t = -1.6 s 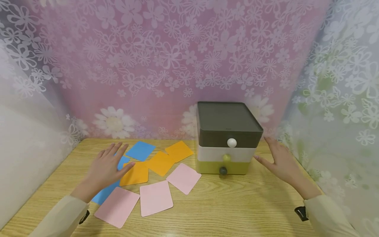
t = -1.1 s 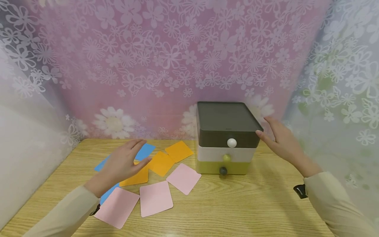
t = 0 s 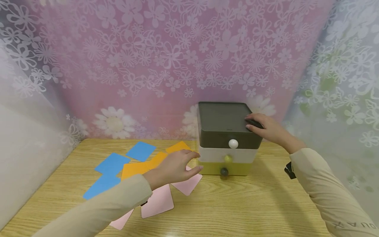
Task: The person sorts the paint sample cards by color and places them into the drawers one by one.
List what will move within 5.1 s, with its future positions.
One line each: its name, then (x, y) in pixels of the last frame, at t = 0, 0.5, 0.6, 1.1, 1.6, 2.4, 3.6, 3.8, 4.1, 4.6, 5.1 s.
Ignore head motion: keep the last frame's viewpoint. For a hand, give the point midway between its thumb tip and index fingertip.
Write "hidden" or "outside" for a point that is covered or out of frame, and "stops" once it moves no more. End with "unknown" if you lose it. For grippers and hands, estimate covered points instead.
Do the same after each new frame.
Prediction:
dark green drawer with white knob: (232, 140) (232, 140) (232, 140) (232, 140) (231, 140) (236, 152) (238, 159) stops
left hand: (205, 162) (229, 159) (231, 157) (238, 147) (240, 143) (244, 157) (218, 174) (197, 171) (176, 170) (165, 187) (165, 192)

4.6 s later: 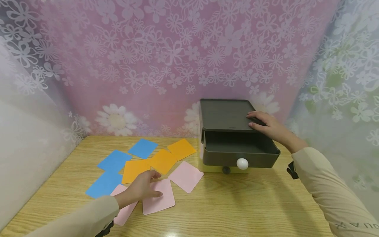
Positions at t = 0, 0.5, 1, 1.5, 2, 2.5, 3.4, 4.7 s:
pink paint sample card: (159, 197) (159, 197) (158, 197) (156, 191) (159, 169) (182, 143) (239, 146) (231, 145)
left hand: (167, 185) (166, 190) (167, 188) (163, 186) (164, 162) (181, 136) (229, 139) (232, 138)

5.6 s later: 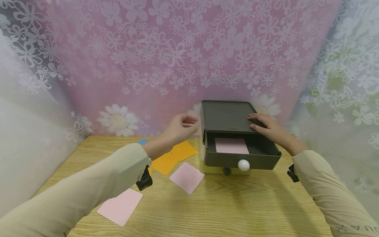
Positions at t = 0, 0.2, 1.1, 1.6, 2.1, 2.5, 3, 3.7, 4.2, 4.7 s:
pink paint sample card: (187, 178) (187, 178) (187, 178) (188, 179) (184, 179) (180, 177) (177, 173) (174, 149) (200, 128) (233, 139)
left hand: (202, 125) (193, 135) (192, 170) (192, 173) (190, 173) (185, 168) (179, 168) (174, 145) (194, 125) (225, 135)

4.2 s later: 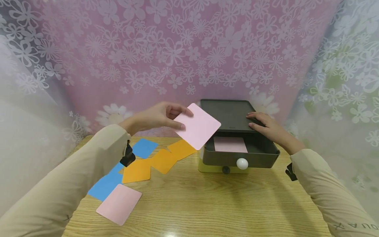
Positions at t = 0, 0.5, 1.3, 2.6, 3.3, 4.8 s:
pink paint sample card: (197, 126) (231, 137) (238, 143) stops
left hand: (192, 124) (223, 134) (230, 140) (232, 136) (181, 144) (131, 200)

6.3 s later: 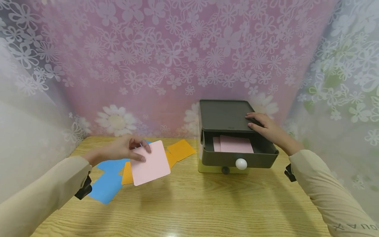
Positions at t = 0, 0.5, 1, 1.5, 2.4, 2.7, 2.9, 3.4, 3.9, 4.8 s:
dark green drawer with white knob: (240, 157) (240, 157) (240, 157) (240, 157) (240, 157) (240, 157) (240, 157) (240, 157) (240, 158) (235, 147)
pink paint sample card: (150, 163) (195, 136) (234, 140) (239, 143) (234, 145) (233, 144) (233, 144) (233, 144) (233, 144) hidden
left hand: (152, 156) (189, 132) (224, 136) (231, 140) (232, 138) (234, 134) (236, 131) (245, 157) (247, 165) (243, 151)

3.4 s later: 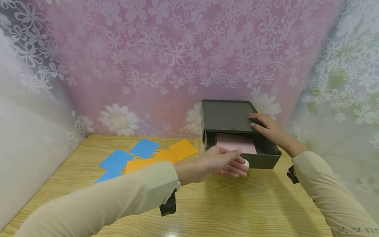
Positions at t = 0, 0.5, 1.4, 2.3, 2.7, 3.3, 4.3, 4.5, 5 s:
dark green drawer with white knob: (242, 158) (242, 158) (238, 147) (234, 138) stops
white drawer with yellow-green knob: hidden hidden hidden (236, 154) (236, 154) (230, 155) (237, 172) stops
left hand: (248, 158) (250, 165) (246, 151) (242, 147) (238, 160) (239, 159) (244, 183) (240, 186) (193, 172)

